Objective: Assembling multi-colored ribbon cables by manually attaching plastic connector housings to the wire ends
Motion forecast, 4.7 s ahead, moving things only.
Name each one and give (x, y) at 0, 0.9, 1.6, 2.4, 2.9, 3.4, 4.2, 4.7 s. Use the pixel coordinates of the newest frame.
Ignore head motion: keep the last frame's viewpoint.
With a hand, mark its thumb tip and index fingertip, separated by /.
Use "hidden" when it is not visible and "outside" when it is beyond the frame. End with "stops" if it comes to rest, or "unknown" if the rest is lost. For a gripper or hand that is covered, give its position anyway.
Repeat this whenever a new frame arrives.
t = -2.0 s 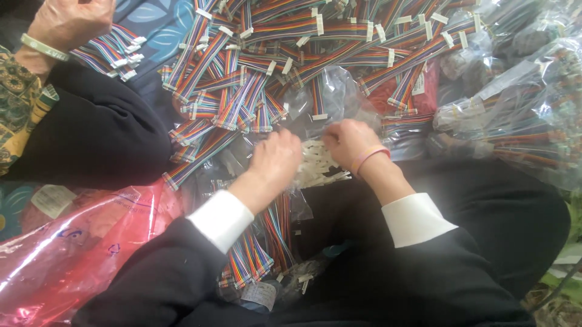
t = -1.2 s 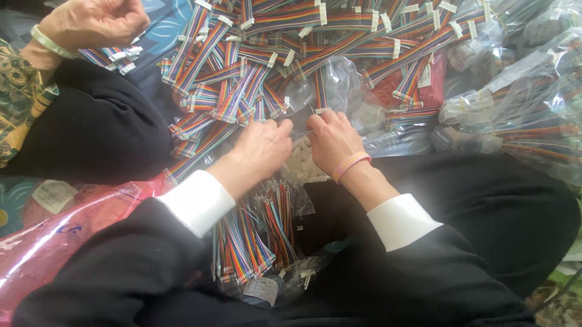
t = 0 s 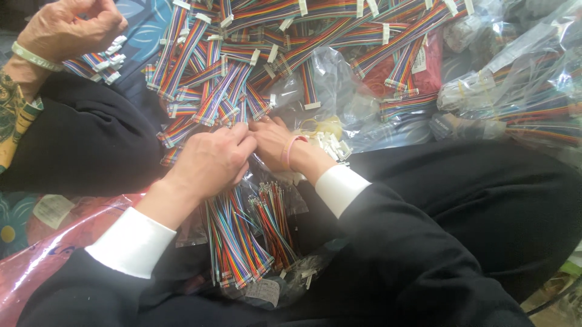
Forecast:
rainbow ribbon cable: hidden hidden hidden (237, 238) (224, 273) (218, 294) (253, 293) (264, 258)
handful of white connector housings: hidden (310, 165) (321, 162) (302, 259) outside outside outside outside
clear plastic bag of wires: (246, 204) (241, 218) (202, 259) stops
left hand: (241, 153)/(247, 137) (251, 151)/(256, 145) (192, 282)/(194, 270) (248, 266)/(238, 271) outside/(246, 315) outside outside/(243, 273) (216, 245)/(216, 220)
right hand: (258, 149)/(249, 143) (309, 163)/(315, 165) (300, 144)/(304, 148) (266, 264)/(269, 261) (255, 322)/outside outside outside (290, 304)/(285, 311)

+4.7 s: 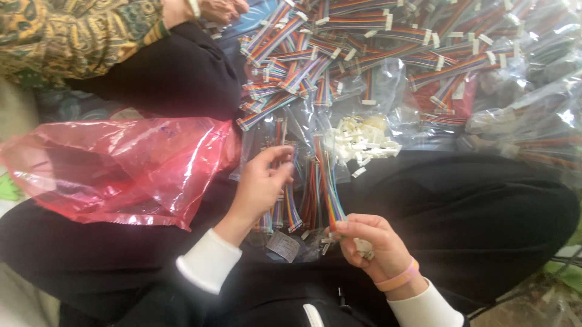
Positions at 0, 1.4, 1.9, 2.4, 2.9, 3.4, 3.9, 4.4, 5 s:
rainbow ribbon cable: (328, 186) (319, 173) (316, 191) (315, 260) (305, 264) (302, 262) (308, 243) (286, 253) (283, 261)
handful of white connector housings: (363, 247) (367, 243) (364, 267) (401, 244) (387, 240) (382, 243) (374, 251) (362, 247) (354, 250)
white connector housing: hidden hidden hidden hidden hidden hidden hidden (345, 222) (347, 236)
left hand: (289, 170)/(292, 152) (331, 185)/(343, 182) (302, 142)/(319, 142) (347, 234)/(360, 233) (348, 238)/(352, 251) (345, 238)/(350, 248) (334, 228)/(343, 231) (319, 239)/(330, 243) (328, 267)/(335, 277)
right hand: (344, 226)/(336, 232) (337, 234)/(335, 248) (333, 259)/(323, 259) (376, 214)/(345, 215) (356, 212)/(343, 218) (358, 213)/(341, 222) (370, 201)/(344, 225) (359, 223)/(338, 210) (334, 239)/(328, 241)

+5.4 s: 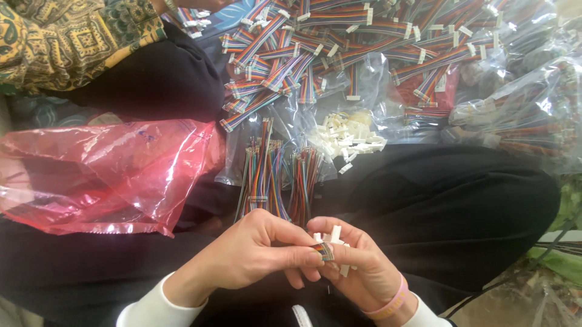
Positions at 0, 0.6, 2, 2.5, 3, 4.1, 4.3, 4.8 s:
rainbow ribbon cable: (268, 257) (263, 265) (266, 259) (265, 255) (264, 252) (262, 248) (266, 242) (249, 59)
handful of white connector housings: (339, 248) (356, 251) (350, 245) (346, 246) (346, 248) (338, 244) (341, 241) (346, 237)
white connector housing: (318, 238) (327, 244) (322, 246) (319, 246) (320, 244) (315, 241) (318, 237) (247, 34)
left hand: (315, 258)/(322, 266) (310, 262)/(307, 275) (306, 256)/(301, 271) (303, 256)/(298, 272) (299, 252)/(288, 271) (300, 242)/(292, 263) (294, 247)/(279, 256) (267, 188)/(238, 183)
right hand: (327, 252)/(313, 227) (337, 249)/(329, 242) (329, 249)/(322, 242) (320, 253)/(314, 247) (319, 252)/(317, 244) (315, 247)/(311, 240) (320, 243)/(315, 238) (336, 208)/(322, 199)

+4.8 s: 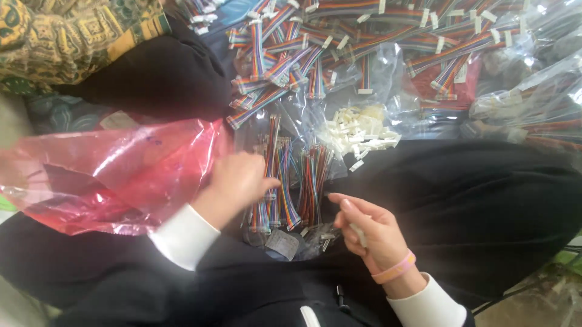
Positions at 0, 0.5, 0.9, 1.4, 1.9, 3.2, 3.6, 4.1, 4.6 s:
rainbow ribbon cable: (272, 158) (298, 171) (282, 177) (279, 184) (280, 192) (288, 255) (289, 248) (284, 243) (280, 276)
handful of white connector housings: (358, 234) (335, 229) (344, 235) (343, 244) (342, 253) (376, 217) (370, 227) (357, 229) (345, 237)
left hand: (278, 184)/(249, 178) (302, 198)/(298, 202) (296, 195)/(310, 189) (279, 163)/(292, 161) (261, 143)/(273, 141) (335, 222)/(344, 229) (326, 216)/(336, 222) (311, 214)/(324, 214) (324, 254)/(334, 261)
right hand: (347, 205)/(333, 195) (310, 215)/(299, 222) (316, 226)/(315, 236) (309, 242)/(307, 246) (308, 251)/(304, 256) (344, 196)/(335, 198) (339, 199)/(319, 201) (370, 208)/(317, 182) (339, 212)/(316, 209)

